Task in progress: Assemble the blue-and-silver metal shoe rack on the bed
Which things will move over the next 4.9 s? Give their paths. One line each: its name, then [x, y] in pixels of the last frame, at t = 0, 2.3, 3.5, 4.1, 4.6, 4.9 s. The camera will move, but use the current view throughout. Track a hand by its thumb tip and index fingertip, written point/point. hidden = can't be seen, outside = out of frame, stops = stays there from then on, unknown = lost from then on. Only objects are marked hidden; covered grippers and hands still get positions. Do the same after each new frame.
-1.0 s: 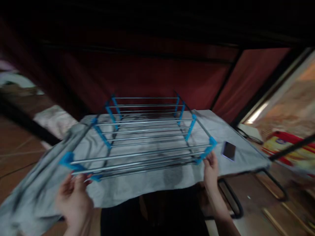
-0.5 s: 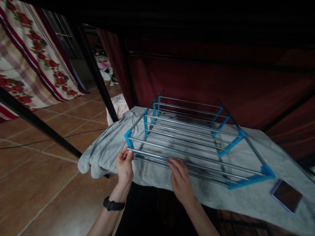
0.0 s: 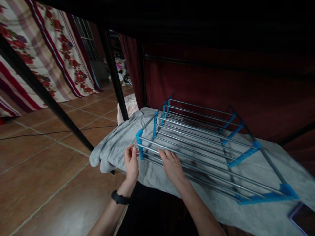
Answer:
silver metal rod: [194, 166] [193, 167] [193, 173] [193, 173] [191, 169] [191, 169]
right hand: [165, 159]/[158, 151] [143, 148]/[140, 140] [143, 149]/[144, 148] [142, 149]/[143, 149] [143, 148]/[142, 148] [143, 147]/[142, 147]

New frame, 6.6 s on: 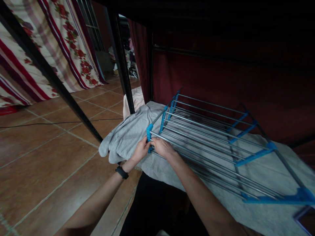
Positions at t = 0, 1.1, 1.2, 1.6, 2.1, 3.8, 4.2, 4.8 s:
blue-and-silver metal shoe rack: [208, 147] [208, 147] [207, 147] [208, 147] [207, 147] [207, 134] [213, 137] [208, 136]
right hand: [152, 143]/[152, 143] [152, 143]/[152, 144] [152, 143]/[152, 144] [153, 144]/[154, 143] [156, 145]/[158, 145] [202, 172]/[198, 163] [289, 213]/[298, 208] [279, 195]/[278, 188]

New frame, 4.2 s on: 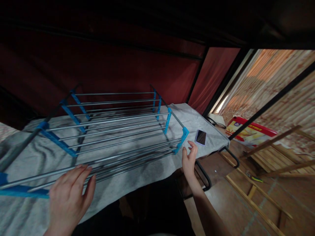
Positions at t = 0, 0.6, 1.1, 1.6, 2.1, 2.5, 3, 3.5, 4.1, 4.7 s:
left hand: [98, 178]/[97, 164] [116, 162]/[120, 153] [113, 162]/[120, 154] [114, 162]/[120, 154] [134, 157]/[143, 148] [144, 153]/[152, 145] [151, 150]/[157, 143] [153, 151]/[159, 144] [156, 149]/[160, 146] [155, 149]/[161, 145]
right hand: [185, 150]/[187, 143] [180, 142]/[180, 137] stops

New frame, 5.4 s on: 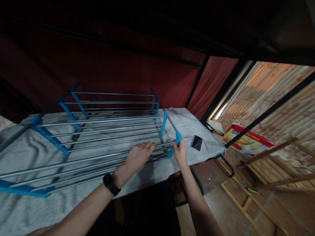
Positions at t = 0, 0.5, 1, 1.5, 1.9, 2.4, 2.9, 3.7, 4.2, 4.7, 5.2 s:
blue-and-silver metal shoe rack: [113, 133] [113, 133] [113, 133] [114, 133] [113, 133] [114, 134] [114, 133] [113, 132] [115, 136] [118, 138] [117, 138]
left hand: [148, 151]/[154, 147] [149, 150]/[154, 146] [149, 150]/[154, 146] [151, 150]/[155, 144] [154, 149]/[157, 145] [153, 149]/[156, 147] [154, 149]/[156, 148] [151, 150]/[156, 146] [133, 154]/[132, 150] [42, 177]/outside [0, 174]/[2, 176]
right hand: [175, 145]/[175, 139] [175, 144]/[175, 139] [175, 143]/[175, 139] [175, 143]/[175, 141] [176, 143]/[175, 141] [176, 143]/[175, 140] [175, 143]/[175, 140] [175, 145]/[181, 140] [171, 145]/[171, 144] [129, 160]/[126, 161] [3, 185]/outside

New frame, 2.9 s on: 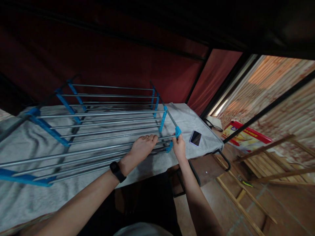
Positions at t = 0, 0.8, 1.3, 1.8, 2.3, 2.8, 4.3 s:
blue-and-silver metal shoe rack: [113, 126] [112, 125] [114, 129] [118, 131] [117, 131] [118, 131] [114, 133]
left hand: [153, 142]/[155, 141] [150, 143]/[155, 139] [133, 147]/[131, 143] [43, 166]/outside [1, 163]/[2, 165] [6, 163]/[6, 163] [9, 160]/[10, 162]
right hand: [174, 138]/[174, 134] [174, 139]/[180, 134] [170, 139]/[170, 138] [128, 151]/[125, 153] [4, 173]/outside [13, 171]/outside [10, 173]/outside

